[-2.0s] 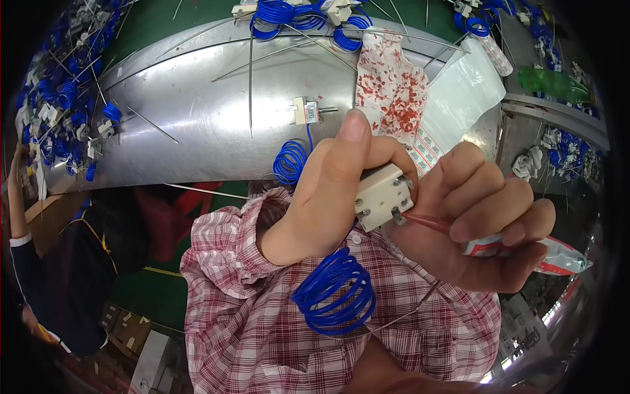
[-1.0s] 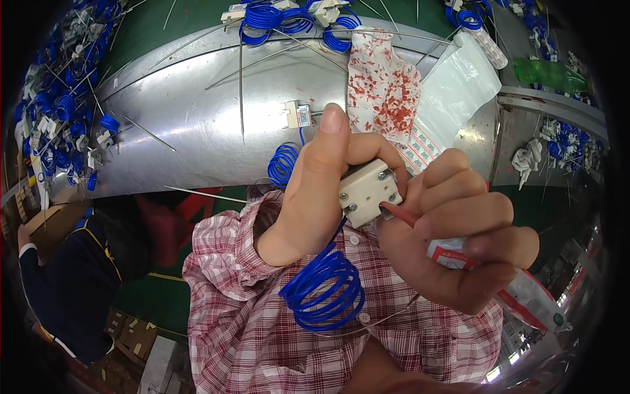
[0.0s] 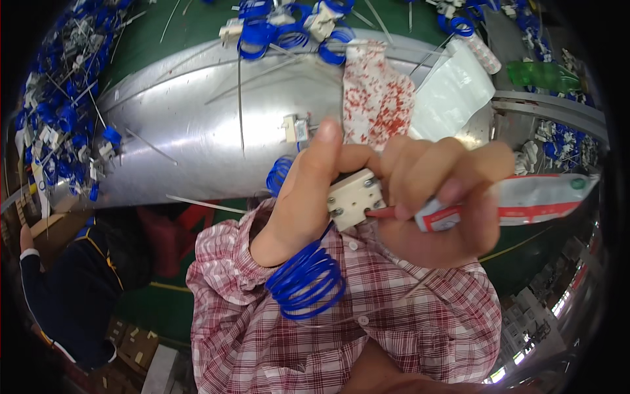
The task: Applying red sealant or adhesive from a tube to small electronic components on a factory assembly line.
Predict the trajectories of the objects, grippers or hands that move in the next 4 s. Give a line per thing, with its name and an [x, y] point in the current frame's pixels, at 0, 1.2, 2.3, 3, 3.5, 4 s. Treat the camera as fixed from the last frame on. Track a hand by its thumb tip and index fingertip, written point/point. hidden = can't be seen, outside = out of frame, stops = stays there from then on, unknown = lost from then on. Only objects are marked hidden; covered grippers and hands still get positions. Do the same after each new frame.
red and white sealant tube: [497, 204] [533, 159] [502, 154] [486, 240] [472, 239] [457, 245]
white thermostat with blue coil: [355, 199] [22, 124] hidden hidden hidden hidden
white thermostat with blue coil: [296, 128] [296, 128] [291, 141] [367, 192] [373, 197] [372, 194]
right hand: [506, 200]/[458, 193] [542, 141]/[533, 120] [524, 144]/[504, 123] [523, 258]/[515, 217] [527, 266]/[484, 219] [512, 279]/[463, 226]

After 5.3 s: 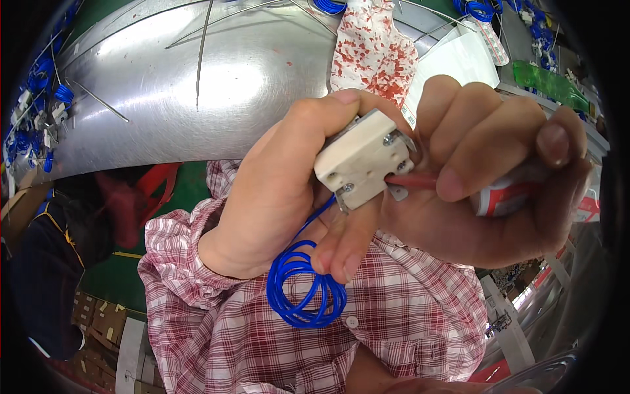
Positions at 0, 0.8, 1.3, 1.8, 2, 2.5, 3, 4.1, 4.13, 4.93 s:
red and white sealant tube: [512, 193] [537, 193] [536, 146] [537, 138] [544, 133] [544, 149] [534, 148] [538, 168] [537, 166] [533, 210]
white thermostat with blue coil: [363, 160] [325, 164] [167, 63] hidden hidden hidden hidden hidden hidden hidden
white thermostat with blue coil: outside outside outside outside outside outside [112, 25] hidden hidden [330, 109]
left hand: [345, 118]/[414, 149] [315, 110]/[365, 131] [131, 42]/[192, 4] unknown

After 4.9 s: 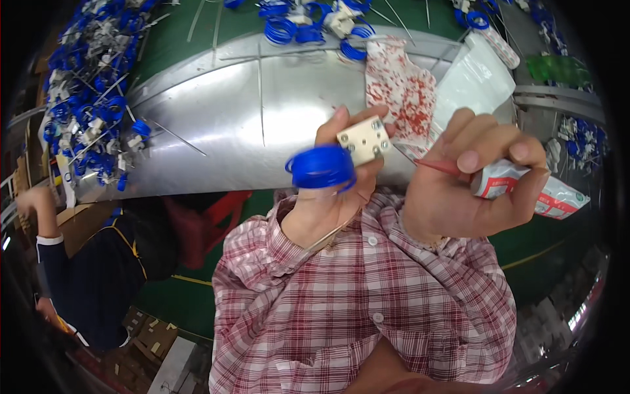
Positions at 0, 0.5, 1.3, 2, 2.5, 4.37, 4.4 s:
red and white sealant tube: [517, 184] [506, 185] [498, 180] [482, 179] [454, 197] [462, 188] [464, 188]
white thermostat with blue coil: [363, 141] [352, 148] [362, 148] [369, 155] [373, 168] [376, 174] [378, 173]
left hand: [331, 108]/[377, 109] [336, 124]/[377, 123] [335, 125]/[390, 126] [333, 123]/[393, 126] [315, 114]/[386, 130] [323, 117]/[390, 139] [324, 116]/[391, 139]
right hand: [547, 186]/[524, 155] [555, 205]/[535, 169] [548, 201]/[518, 166] [534, 190]/[499, 158] [528, 217]/[455, 181] [523, 181]/[473, 159] [524, 182]/[475, 158]

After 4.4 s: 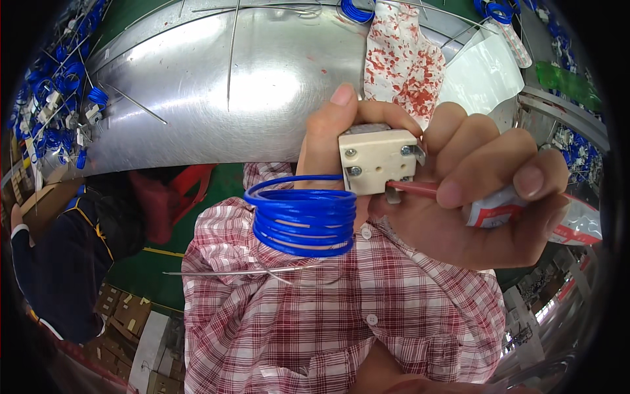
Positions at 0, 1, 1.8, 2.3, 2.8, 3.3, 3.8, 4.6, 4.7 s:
red and white sealant tube: [502, 209] [553, 148] [545, 188] [542, 171] [546, 186] [533, 272] [523, 278] [506, 269] [509, 266]
white thermostat with blue coil: hidden hidden outside hidden [230, 55] [367, 182] [380, 195] [380, 169] [380, 168]
right hand: [559, 214]/[541, 188] [559, 123]/[548, 99] [550, 164]/[541, 146] [548, 152]/[542, 133] [558, 170]/[551, 145] [558, 273]/[574, 254] [550, 300]/[563, 275] [530, 304]/[561, 249] [533, 296]/[560, 242]

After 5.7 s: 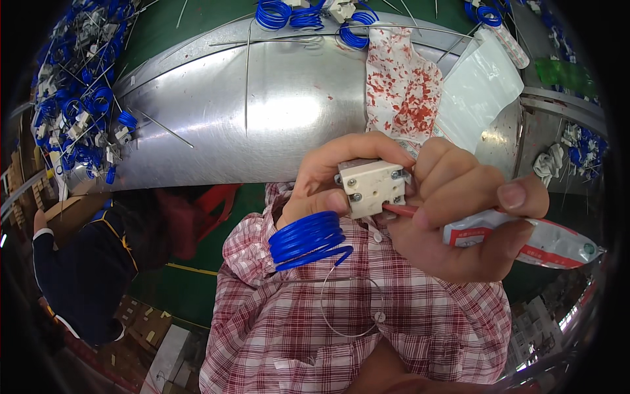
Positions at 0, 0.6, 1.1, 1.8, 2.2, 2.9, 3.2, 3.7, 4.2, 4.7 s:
red and white sealant tube: [497, 232] [565, 169] [569, 173] [556, 179] [550, 172] [549, 175] [542, 174] [528, 154] [560, 185] [558, 183]
white thermostat with blue coil: [372, 188] [20, 148] hidden hidden hidden hidden hidden hidden hidden hidden
white thermostat with blue coil: outside outside outside outside [258, 22] [219, 18] [138, 44] [45, 201] [288, 133] [217, 123]
tangled bunch of blue-coiled thermostats: outside outside outside outside [266, 69] [260, 37] stops
right hand: [535, 239]/[527, 194] [566, 141]/[557, 135] [577, 159]/[570, 129] [567, 169]/[560, 153] [563, 163]/[557, 140] [563, 170]/[557, 146] [561, 172]/[553, 157] [562, 144]/[548, 129] [571, 169]/[563, 151] [575, 170]/[567, 155]

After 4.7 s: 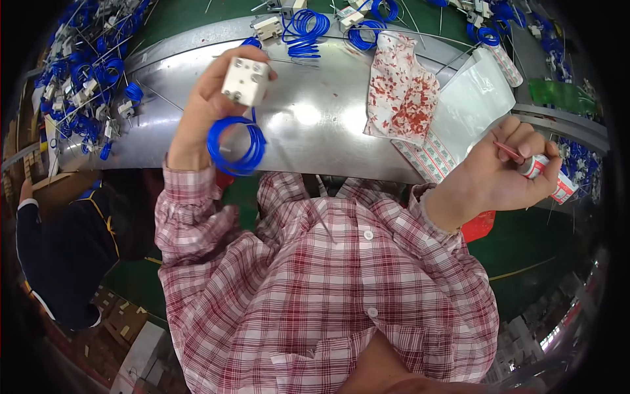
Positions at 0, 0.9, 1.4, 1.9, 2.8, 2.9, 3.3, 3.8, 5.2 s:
red and white sealant tube: [543, 173] [497, 232] [477, 231] [459, 226] [456, 197] [453, 195] [463, 200] [456, 190] [450, 140]
white thermostat with blue coil: [245, 82] [388, 186] [387, 187] [383, 181] [383, 175] [383, 175] [384, 177] [361, 166] hidden
left hand: [247, 89]/[269, 59] [384, 130]/[411, 176] [376, 119]/[410, 179] [370, 111]/[408, 171] [356, 105]/[405, 160] [355, 105]/[407, 160] [360, 110]/[410, 165] [332, 93]/[395, 161] [376, 108]/[371, 86]
right hand: [559, 161]/[550, 147] [548, 260]/[528, 204] [536, 267]/[514, 200] [520, 282]/[506, 185] [524, 206]/[453, 154] [521, 199]/[451, 151] [524, 213]/[465, 160] [521, 211]/[478, 137] [438, 117]/[427, 109]

